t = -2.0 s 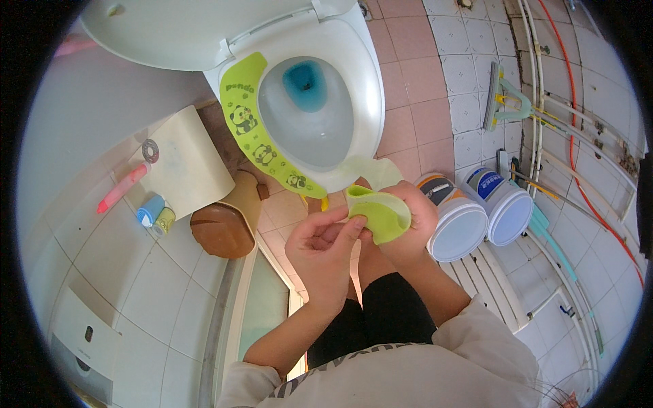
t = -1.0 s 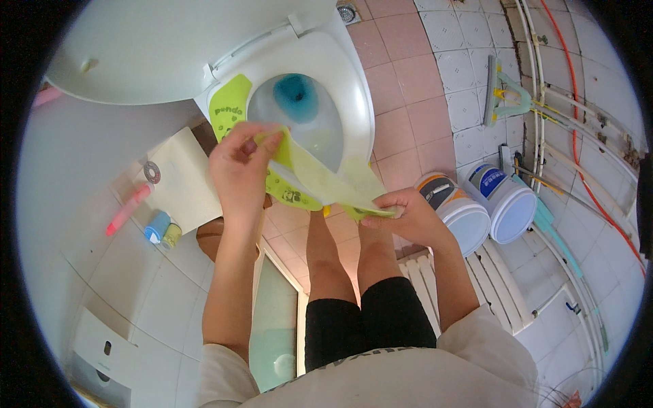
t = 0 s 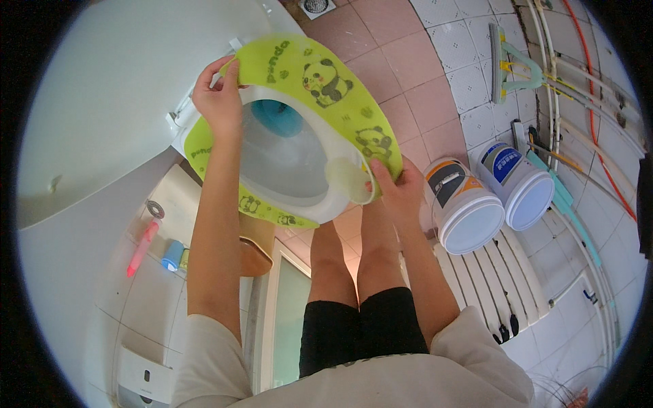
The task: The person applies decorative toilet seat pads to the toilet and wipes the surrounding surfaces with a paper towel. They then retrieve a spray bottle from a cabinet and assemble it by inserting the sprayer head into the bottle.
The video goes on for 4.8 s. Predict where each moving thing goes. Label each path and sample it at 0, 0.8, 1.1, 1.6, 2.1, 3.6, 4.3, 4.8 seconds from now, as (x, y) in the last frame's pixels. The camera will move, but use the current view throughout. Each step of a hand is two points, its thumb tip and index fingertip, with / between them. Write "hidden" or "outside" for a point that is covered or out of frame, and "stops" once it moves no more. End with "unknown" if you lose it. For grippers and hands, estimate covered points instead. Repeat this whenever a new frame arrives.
green panda toilet seat pad: (335, 90) (324, 101) (324, 103) (316, 95) (316, 103) (320, 105) (324, 102) (325, 101)
left hand: (233, 61)/(232, 57) (236, 82)/(234, 79) (234, 77)/(230, 77) (215, 70)/(211, 71) (220, 86)/(216, 85) (316, 162)/(335, 138) (345, 187)/(345, 155) (342, 180)/(336, 181)
right hand: (372, 162)/(372, 157) (364, 164)/(365, 165) (368, 164)/(369, 163) (369, 155)/(374, 151) (362, 157)/(362, 155) (349, 192)/(349, 192) (348, 191)/(348, 196) (348, 198)/(348, 203)

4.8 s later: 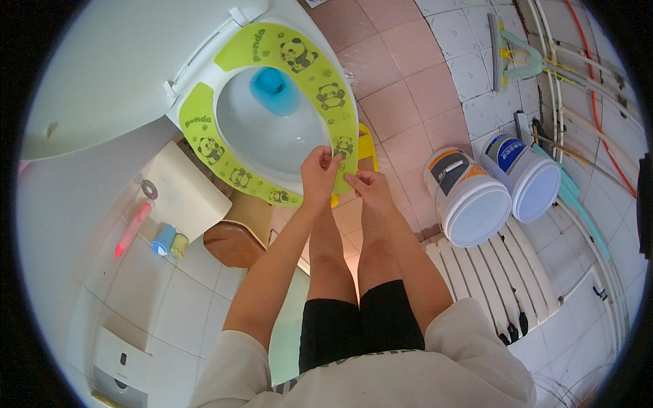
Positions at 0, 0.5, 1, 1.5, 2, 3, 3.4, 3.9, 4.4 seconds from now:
green panda toilet seat pad: (322, 80) (321, 80) (317, 78) (324, 82) (329, 78) (327, 78) (314, 78) (305, 82) (305, 82)
left hand: (339, 155)/(333, 156) (326, 152)/(325, 154) (334, 165)/(329, 169) (328, 159)/(325, 137) (334, 143)/(319, 118) (365, 154)/(348, 115) (348, 211)/(338, 180) (332, 210)/(311, 189) (295, 206)/(297, 205)
right hand: (346, 176)/(346, 184) (345, 174)/(349, 178) (329, 113)/(326, 87) (348, 182)/(334, 168) (329, 169)/(321, 153) (358, 233)/(339, 214) (321, 89)/(329, 51) (323, 187)/(320, 161) (308, 203)/(313, 194)

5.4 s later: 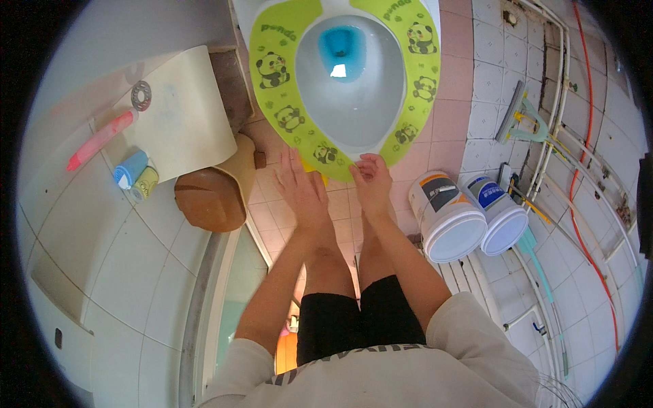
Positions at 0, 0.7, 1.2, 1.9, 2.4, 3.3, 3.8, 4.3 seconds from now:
pink bottle: (100, 141) (100, 141) (100, 141) (100, 141) (95, 146) (94, 180) (93, 190) (93, 190)
round metal drain cover: (141, 96) (141, 96) (141, 96) (141, 96) (141, 96) (141, 96) (159, 87) (118, 119)
left hand: (321, 170)/(294, 148) (352, 214)/(360, 179) (361, 198)/(363, 158) (185, 176)/(157, 171) (87, 145)/(82, 149) (109, 168)/(92, 166) (185, 85)/(163, 85) (139, 93)/(115, 114)
right hand: (353, 169)/(362, 159) (375, 174)/(387, 162) (398, 127)/(434, 123) (387, 125)/(431, 115) (385, 136)/(419, 122) (374, 149)/(411, 131) (384, 156)/(422, 138) (367, 156)/(407, 136)

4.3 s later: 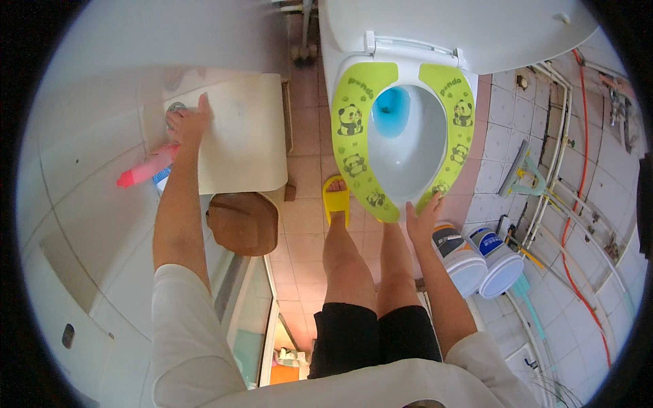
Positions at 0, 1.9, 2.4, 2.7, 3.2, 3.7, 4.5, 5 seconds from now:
piece of white paper towel: hidden hidden hidden outside outside (270, 235) (228, 202) (249, 191)

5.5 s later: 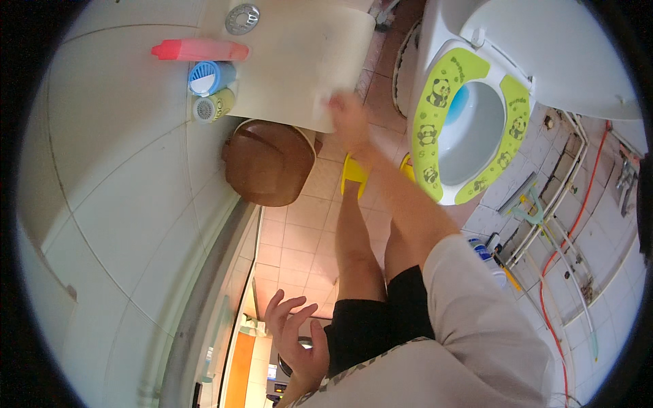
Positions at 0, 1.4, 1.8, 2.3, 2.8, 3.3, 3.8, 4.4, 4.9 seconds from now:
piece of white paper towel: (324, 102) (313, 163) (332, 59) (346, 214) (496, 181) (348, 174) hidden hidden hidden
left hand: (310, 318)/(310, 308) (323, 340)/(323, 328) (323, 347)/(323, 335) (329, 376)/(326, 369) outside outside (312, 402)/(305, 400) outside outside
right hand: (326, 103)/(333, 101) (317, 164)/(317, 160) (341, 63)/(337, 57) (351, 223)/(348, 213) (497, 185)/(496, 179) (347, 174)/(345, 171) (362, 173)/(363, 170) (456, 133)/(457, 125) (348, 253)/(349, 236)

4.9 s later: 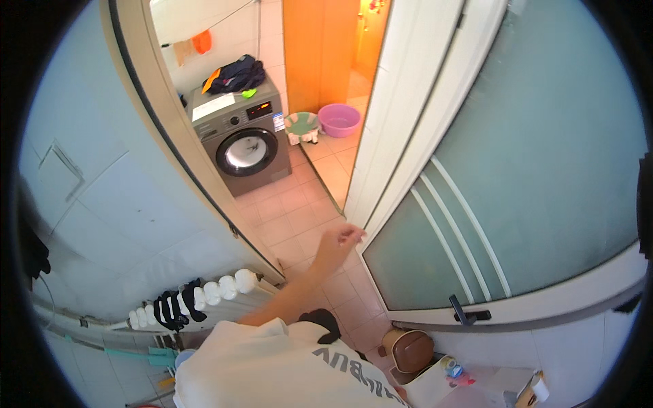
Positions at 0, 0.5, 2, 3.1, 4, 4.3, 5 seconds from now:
green sprayer head with tube: (249, 93) (249, 93) (244, 106) (385, 41) (493, 99) (514, 110) (561, 149)
left hand: (359, 234)/(363, 235) (267, 202)/(264, 198) (246, 113)/(241, 107) (384, 44)/(387, 37) (487, 100)/(494, 102) (510, 110)/(515, 113) (556, 150)/(562, 150)
right hand: (390, 381)/(390, 382) (393, 286)/(395, 281) (330, 101)/(332, 102) (400, 97)/(403, 100) (494, 127)/(493, 130) (538, 76)/(527, 71) (575, 142)/(572, 142)

